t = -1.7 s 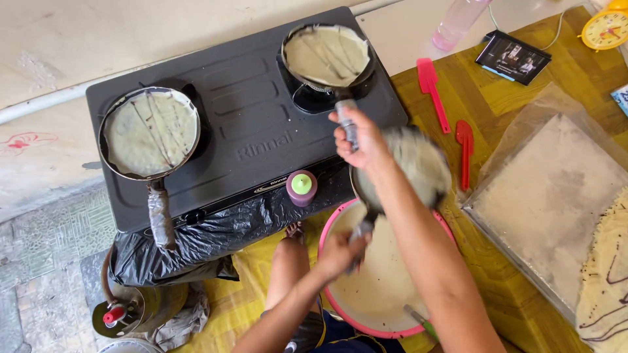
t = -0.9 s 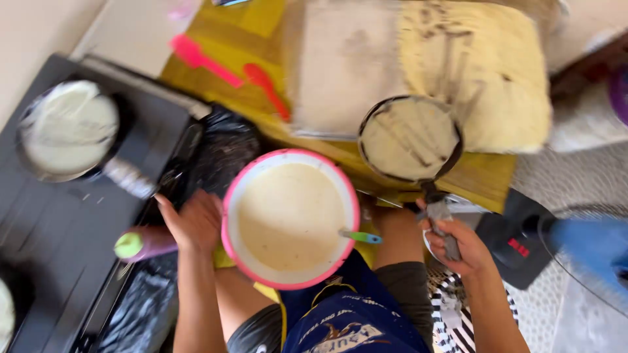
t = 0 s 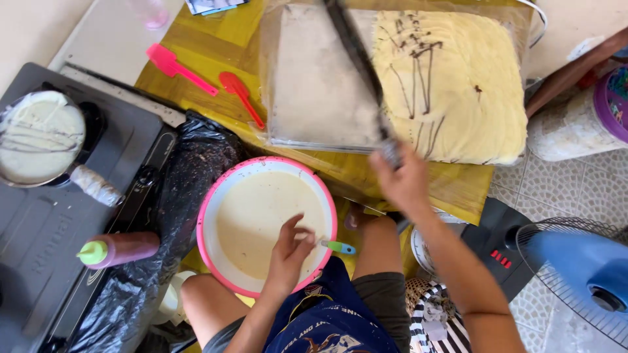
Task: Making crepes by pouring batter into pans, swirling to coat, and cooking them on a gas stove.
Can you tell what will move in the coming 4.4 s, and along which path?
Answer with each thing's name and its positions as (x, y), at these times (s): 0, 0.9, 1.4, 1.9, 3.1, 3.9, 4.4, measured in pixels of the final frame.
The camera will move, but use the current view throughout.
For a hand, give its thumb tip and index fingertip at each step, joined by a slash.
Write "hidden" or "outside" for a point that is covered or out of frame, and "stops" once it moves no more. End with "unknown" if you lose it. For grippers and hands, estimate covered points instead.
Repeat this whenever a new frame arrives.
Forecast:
small black frying pan with wrapped handle: (353, 47) (125, 265) (316, 218) (278, 216) (346, 229) (235, 236) (235, 214)
purple squeeze bottle with green cap: (122, 249) (192, 225) (343, 231) (351, 231) (114, 251) stops
ladle with green handle: (332, 244) (332, 244) (332, 244) (332, 244) (332, 244) (336, 229) (325, 198)
left hand: (309, 243)/(301, 218) (189, 345)/(191, 352) (312, 293)/(307, 297) (279, 299)/(280, 303) (308, 319)/(292, 323) (249, 311)/(240, 331) (232, 285)/(217, 295)
right hand: (384, 159)/(387, 149) (195, 229)/(200, 186) (343, 248)/(345, 207) (334, 228)/(354, 191) (505, 281)/(506, 272) (345, 228)/(347, 224) (365, 195)/(364, 190)

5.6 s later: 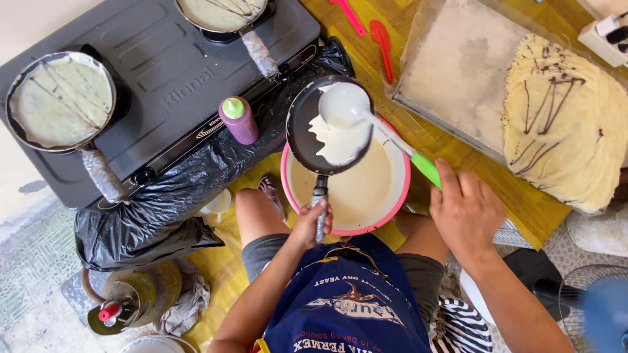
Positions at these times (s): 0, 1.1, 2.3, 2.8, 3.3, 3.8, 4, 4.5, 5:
small black frying pan with wrapped handle: (329, 126) (384, 160) (349, 145) (331, 150) (340, 169) (54, 96) (57, 107) (58, 118) (58, 118)
small black frying pan with wrapped handle: (61, 101) (61, 101) (61, 101) (61, 101) (61, 101) (100, 9) (291, 66) (586, 135) (574, 119)
ladle with green handle: (391, 135) (440, 157) (383, 204) (385, 210) (398, 222) stops
left hand: (323, 200)/(328, 210) (344, 226)/(339, 231) (296, 206)/(285, 194) (306, 210)/(294, 210) (321, 250)/(323, 256) (111, 167)/(132, 172) (94, 162)/(119, 164) unknown
right hand: (447, 184)/(438, 162) (472, 216)/(479, 192) (408, 226)/(403, 211) (400, 230)/(398, 212) (100, 183)/(107, 192) (208, 122)/(178, 124) (363, 167)/(334, 153) (514, 219)/(518, 227) (558, 203)/(588, 182)

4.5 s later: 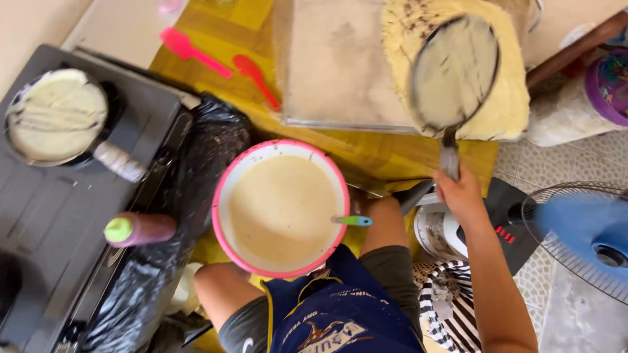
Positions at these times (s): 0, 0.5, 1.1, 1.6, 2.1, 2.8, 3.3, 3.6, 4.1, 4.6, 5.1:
small black frying pan with wrapped handle: (455, 74) (443, 60) (64, 274) (115, 304) (313, 204) (246, 202) outside (214, 221) (249, 191) (257, 180) (242, 179)
purple squeeze bottle with green cap: (142, 229) (142, 229) (157, 223) (170, 217) (345, 190) (309, 184) (145, 216) (138, 215) stops
ladle with green handle: (348, 221) (348, 221) (348, 221) (348, 221) (348, 221) (348, 221) (348, 221) (338, 215) (337, 181) (300, 193) (278, 173)
right hand: (435, 173)/(441, 178) (467, 139)/(479, 112) (198, 275)/(222, 287) (168, 232)/(162, 202) (344, 205)/(343, 167) (291, 192)/(300, 150) (149, 245)/(152, 186) (344, 213)/(343, 204) (374, 173)/(373, 168) (359, 196)/(349, 180) (348, 177)/(332, 164)

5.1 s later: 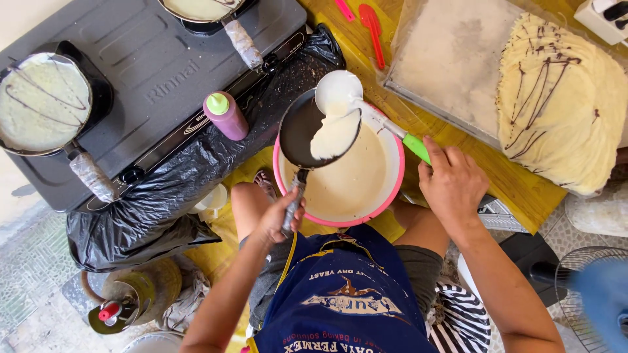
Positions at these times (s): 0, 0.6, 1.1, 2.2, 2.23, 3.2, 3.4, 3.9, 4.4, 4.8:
small black frying pan with wrapped handle: (201, 6) (201, 6) (201, 6) (201, 6) (201, 6) (201, 6) outside (412, 39) (577, 106) (565, 96)
small black frying pan with wrapped handle: (319, 128) (370, 137) (374, 153) (347, 156) (346, 159) (331, 137) (304, 63) outside (201, 2) (201, 2)
ladle with green handle: (385, 123) (396, 147) (425, 150) (384, 198) stops
left hand: (295, 186)/(303, 203) (337, 173)/(338, 192) (332, 209)/(326, 220) (292, 200)/(278, 198) (293, 200)/(278, 199) (319, 204)/(319, 214) (298, 144)/(298, 155) (234, 35)/(249, 48) (325, 191)/(341, 209) (340, 198)/(351, 210)
right hand: (431, 160)/(425, 141) (439, 186)/(433, 169) (447, 194)/(457, 175) (405, 213)/(398, 205) (405, 212)/(398, 205) (260, 33)/(252, 50) (219, 17)/(215, 29) (444, 138)/(421, 128) (526, 201)/(564, 180) (546, 186)/(577, 163)

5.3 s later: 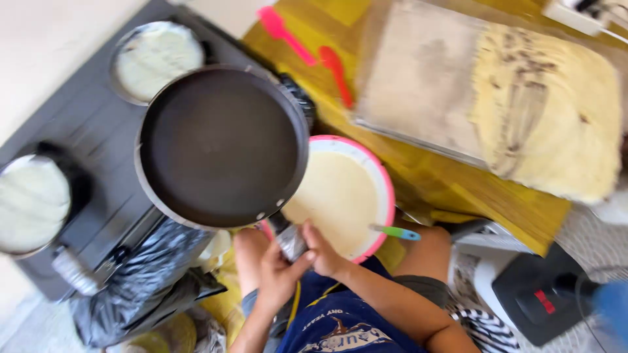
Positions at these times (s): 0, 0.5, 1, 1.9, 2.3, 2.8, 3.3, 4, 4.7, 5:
small black frying pan with wrapped handle: (223, 147) (83, 258) (342, 206) (253, 179) (69, 261) (300, 194) (306, 179) (290, 163) (322, 138) (332, 179)
purple squeeze bottle with green cap: (188, 182) (185, 181) (393, 237) (334, 170) (191, 180) (209, 177) stops
ladle with green handle: (391, 230) (391, 230) (391, 230) (391, 230) (391, 230) (383, 210) (398, 200) (355, 168) (342, 185) (358, 175)
left hand: (311, 257)/(301, 233) (184, 328)/(186, 330) (331, 274)/(320, 287) (267, 268)/(267, 276) (185, 328)/(183, 327) (291, 265)/(281, 281) (278, 237)/(258, 242) (278, 215)/(279, 233) (313, 203)/(318, 218) (310, 215)/(306, 229)
right hand: (309, 225)/(289, 238) (182, 198)/(194, 161) (381, 254)/(388, 212) (335, 179)/(350, 138) (202, 198)/(218, 151) (398, 207)/(402, 210) (451, 213)/(450, 203) (419, 198)/(408, 180) (414, 214)/(401, 197) (408, 210)/(408, 188)

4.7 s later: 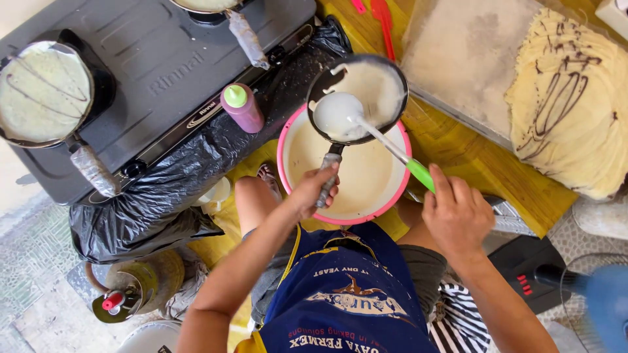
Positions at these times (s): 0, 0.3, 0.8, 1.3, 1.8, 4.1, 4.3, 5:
small black frying pan with wrapped handle: (42, 93) (42, 93) (42, 93) (42, 93) (42, 93) (598, 138) (559, 127) (329, 57)
small black frying pan with wrapped handle: (357, 99) (360, 142) (376, 143) (360, 146) (350, 140) hidden hidden (92, 94)
ladle with green handle: (383, 140) (391, 139) (424, 132) (433, 135) (384, 187) (413, 214) stops
left hand: (335, 164)/(336, 180) (330, 174)/(321, 189) (334, 210)/(333, 220) (317, 198)/(308, 203) (292, 188)/(275, 181) unknown
right hand: (440, 186)/(432, 166) (428, 186)/(433, 163) (461, 190)/(466, 168) (460, 185)/(470, 168) (409, 207)/(404, 194) (515, 223)/(535, 217) (534, 212)/(571, 193) (392, 174)/(361, 182)

